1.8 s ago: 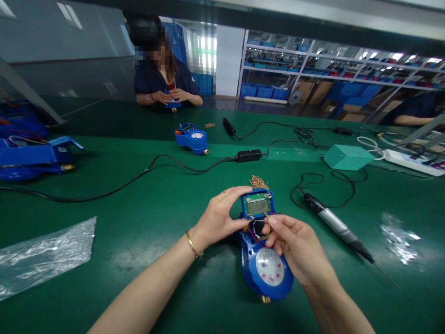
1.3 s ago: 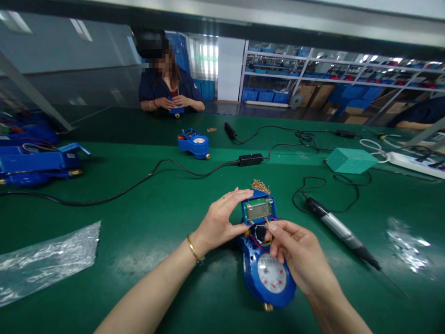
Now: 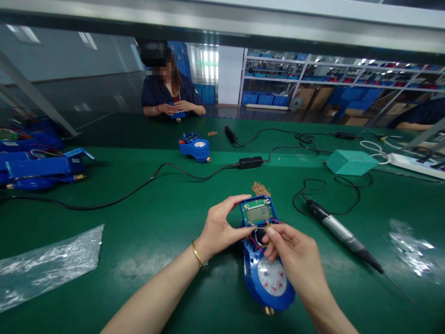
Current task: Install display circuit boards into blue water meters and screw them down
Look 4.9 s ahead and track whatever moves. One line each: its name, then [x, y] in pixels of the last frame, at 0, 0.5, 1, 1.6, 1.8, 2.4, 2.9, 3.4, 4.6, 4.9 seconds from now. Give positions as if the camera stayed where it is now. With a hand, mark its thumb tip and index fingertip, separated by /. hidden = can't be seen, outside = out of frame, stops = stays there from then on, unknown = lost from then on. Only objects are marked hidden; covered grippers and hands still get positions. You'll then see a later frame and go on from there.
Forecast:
green LCD circuit board: [258, 212] [259, 214] [257, 216] [254, 218] [251, 217] [248, 214] [250, 215] [253, 220] stops
left hand: [258, 229]/[251, 199] [259, 232]/[251, 201] [266, 233]/[256, 207] [267, 231]/[254, 209] [265, 229]/[252, 209] [264, 224]/[250, 204] [265, 227]/[251, 207] [268, 235]/[254, 208] [269, 240]/[257, 208] [268, 236]/[254, 208]
right hand: [265, 225]/[264, 238] [263, 228]/[262, 237] [261, 230]/[262, 237] [262, 232]/[258, 237] [261, 233]/[257, 239] [271, 231]/[265, 226] [270, 231]/[263, 238] [293, 250]/[299, 244] [278, 226]/[277, 237] [277, 228]/[269, 233]

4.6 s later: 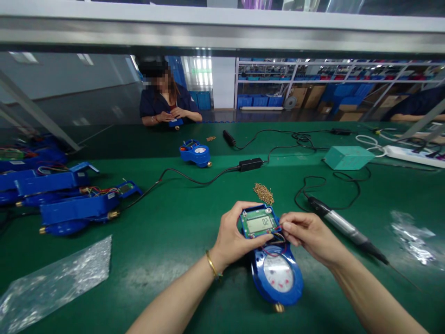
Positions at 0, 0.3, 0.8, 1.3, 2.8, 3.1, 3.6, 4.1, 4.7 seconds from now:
blue water meter: [275, 268] [277, 266] [278, 265] [278, 265] [280, 266] [286, 265] [286, 266] [284, 269] [287, 275]
green LCD circuit board: [259, 223] [258, 220] [258, 221] [256, 218] [263, 227] [266, 232] [266, 234] [269, 234] [276, 234]
left hand: [273, 237]/[260, 207] [273, 234]/[257, 208] [273, 235]/[259, 208] [271, 230]/[255, 206] [279, 245]/[265, 213] [282, 254]/[270, 217] [279, 255]/[267, 218] [289, 247]/[270, 217] [300, 252]/[277, 222]
right hand: [281, 223]/[281, 234] [280, 225]/[273, 231] [274, 226]/[274, 240] [276, 229]/[269, 239] [273, 241]/[270, 243] [280, 241]/[268, 243] [280, 237]/[270, 245] [282, 239]/[269, 237] [287, 247]/[274, 243]

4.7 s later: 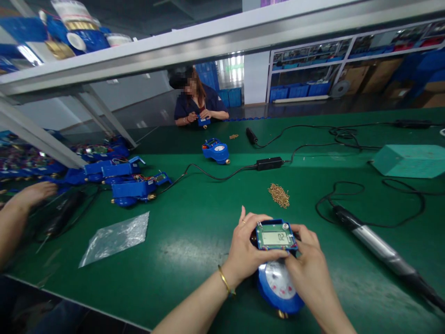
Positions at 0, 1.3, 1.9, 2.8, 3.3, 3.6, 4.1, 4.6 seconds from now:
green LCD circuit board: [275, 237] [271, 234] [271, 235] [276, 239] [278, 240] [278, 240] [279, 247] [275, 245]
left hand: [293, 258]/[276, 225] [287, 249]/[271, 220] [284, 253]/[271, 223] [289, 258]/[277, 226] [277, 264]/[277, 225] [279, 260]/[277, 226] [276, 265]/[272, 232] [275, 265]/[271, 232]
right hand: [286, 251]/[273, 245] [286, 246]/[273, 243] [300, 249]/[293, 243] [295, 250]/[291, 241] [294, 247]/[291, 235] [296, 244]/[298, 229] [300, 253]/[298, 238] [283, 202]/[288, 206]

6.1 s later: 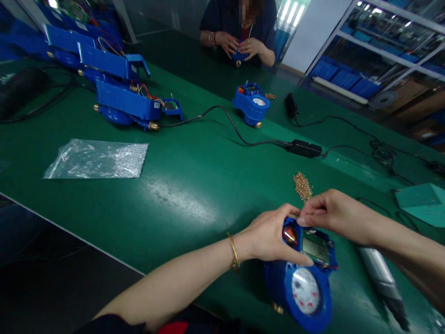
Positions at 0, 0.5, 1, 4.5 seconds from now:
electric screwdriver: [379, 274] [379, 274] [379, 274] [433, 198]
left hand: [316, 271]/[305, 221] [313, 269]/[304, 220] [312, 271]/[302, 216] [317, 270]/[315, 218]
right hand: [295, 224]/[305, 229] [294, 226]/[309, 228] [366, 205]/[358, 209] outside

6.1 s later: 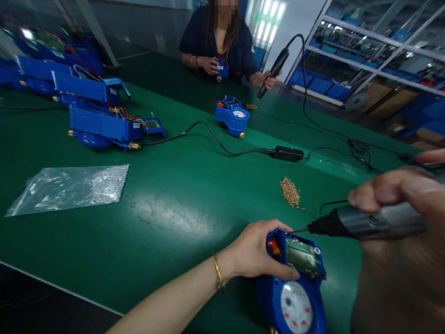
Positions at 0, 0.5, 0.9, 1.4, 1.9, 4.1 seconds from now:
electric screwdriver: hidden hidden hidden [393, 203] [421, 221] hidden
left hand: [302, 284]/[295, 237] [303, 284]/[296, 238] [302, 285]/[294, 238] [295, 242]/[294, 224] [277, 218]/[274, 211] [292, 257]/[283, 244]

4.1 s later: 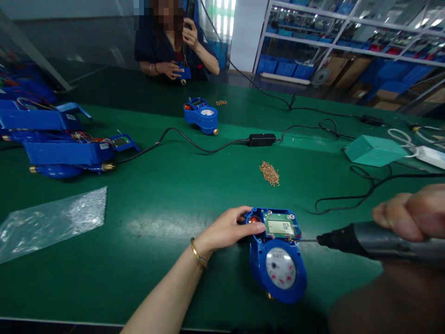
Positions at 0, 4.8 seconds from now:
blue water meter: [277, 258] [240, 105]
blue water meter: [71, 156] [207, 217]
left hand: [268, 229]/[264, 221] [221, 208]/[218, 197]

